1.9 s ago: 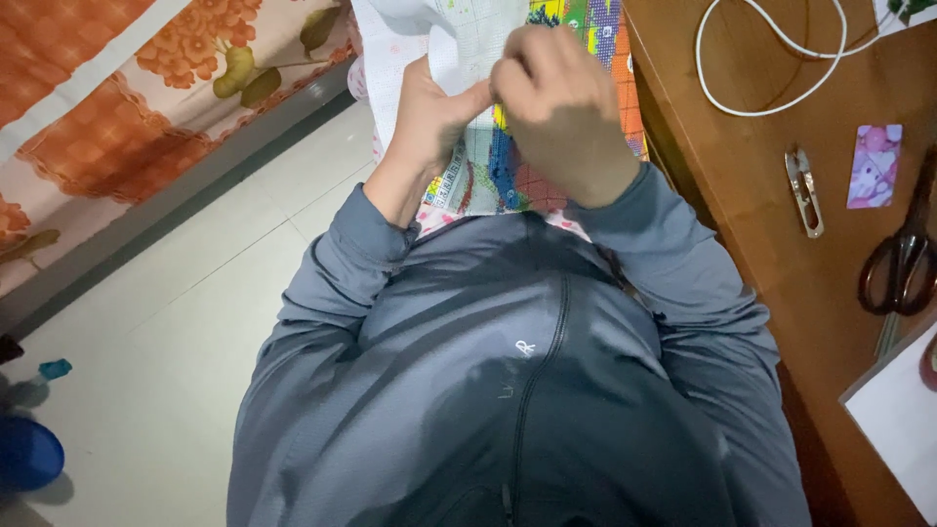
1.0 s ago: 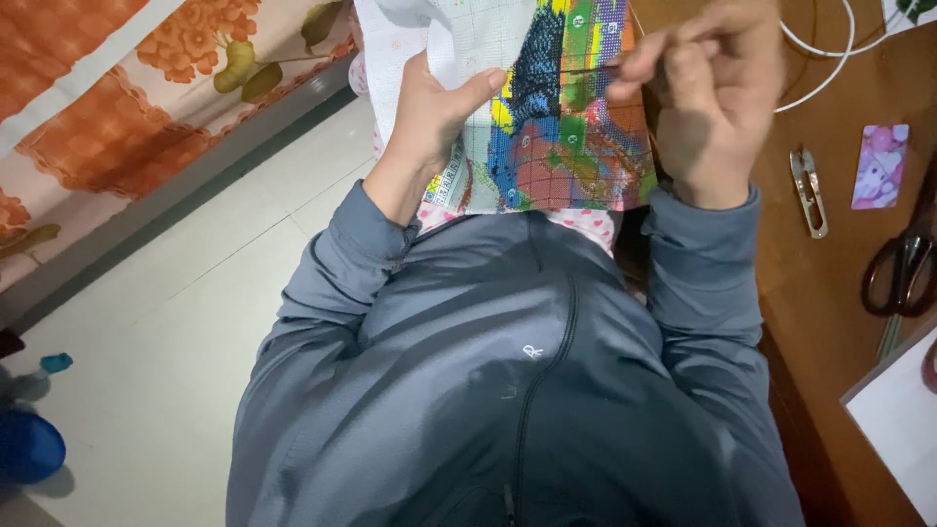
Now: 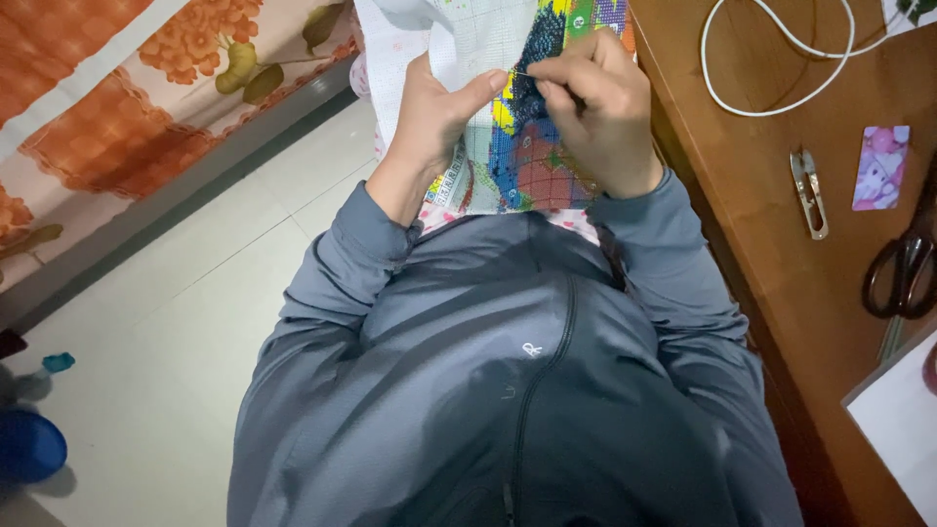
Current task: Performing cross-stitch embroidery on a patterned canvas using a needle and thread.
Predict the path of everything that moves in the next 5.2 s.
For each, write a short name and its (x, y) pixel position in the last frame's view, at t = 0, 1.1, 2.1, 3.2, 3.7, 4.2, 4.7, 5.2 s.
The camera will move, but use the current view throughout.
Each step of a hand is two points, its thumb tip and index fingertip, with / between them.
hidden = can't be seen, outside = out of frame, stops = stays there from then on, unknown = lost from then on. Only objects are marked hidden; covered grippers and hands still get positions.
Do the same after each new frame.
needle with dark thread: (523, 73) (517, 77) (519, 76) (516, 78) (552, 59) (599, 34) (562, 57) (534, 75)
right hand: (544, 75)/(534, 68) (540, 73)/(534, 70) (545, 73)/(527, 70) (528, 81)/(525, 67) (526, 71)/(510, 82) (634, 12)/(616, 13) (658, 57)/(661, 49) (548, 76)/(539, 75)

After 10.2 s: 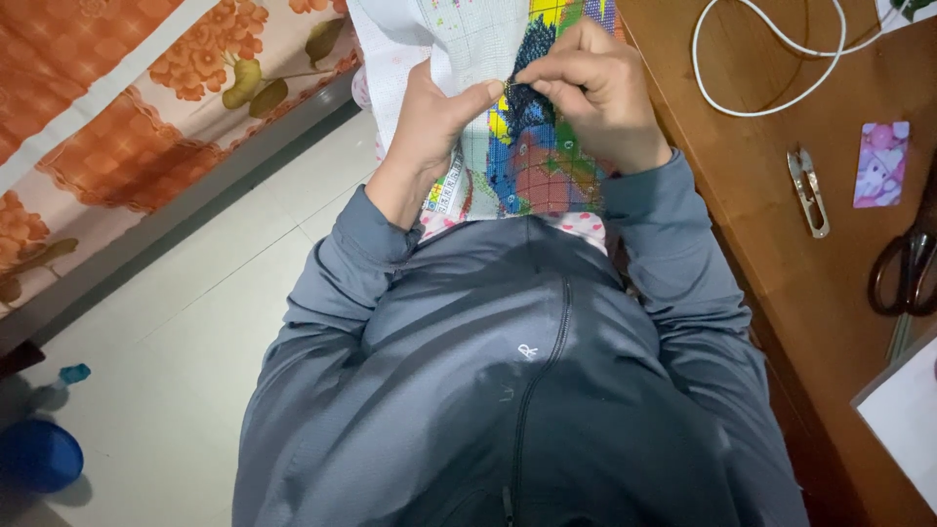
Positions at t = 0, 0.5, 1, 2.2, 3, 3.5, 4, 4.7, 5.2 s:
needle with dark thread: (512, 82) (512, 82) (514, 83) (502, 87) (585, 66) (547, 97) (511, 84) stops
right hand: (537, 76)/(520, 74) (538, 76)/(520, 75) (531, 74)/(523, 75) (514, 70)/(517, 86) (634, 43)/(636, 41) (572, 102)/(566, 105) (541, 81)/(528, 76) (545, 84)/(524, 76) (536, 78)/(522, 73)

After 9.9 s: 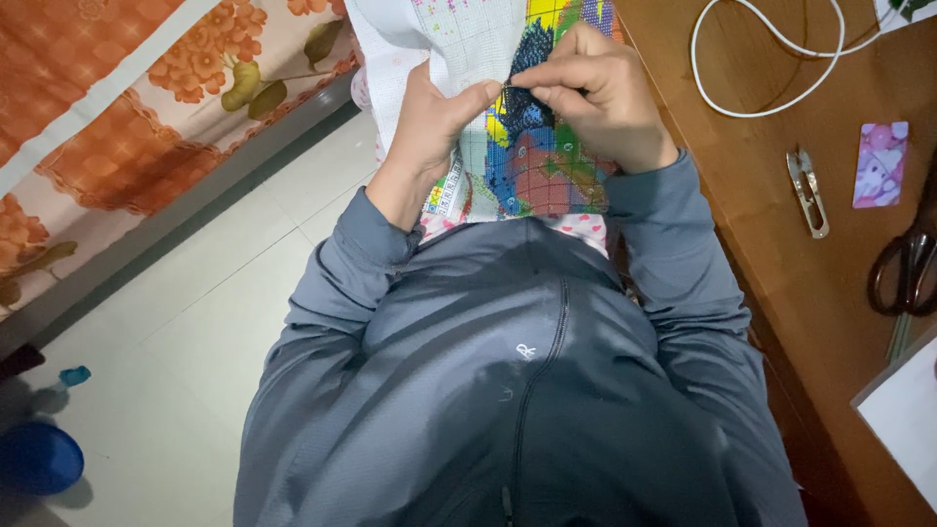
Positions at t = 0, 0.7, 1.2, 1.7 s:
right hand: (534, 84)/(517, 76) (530, 81)/(517, 78) (513, 94)/(501, 84) (494, 90)/(484, 104)

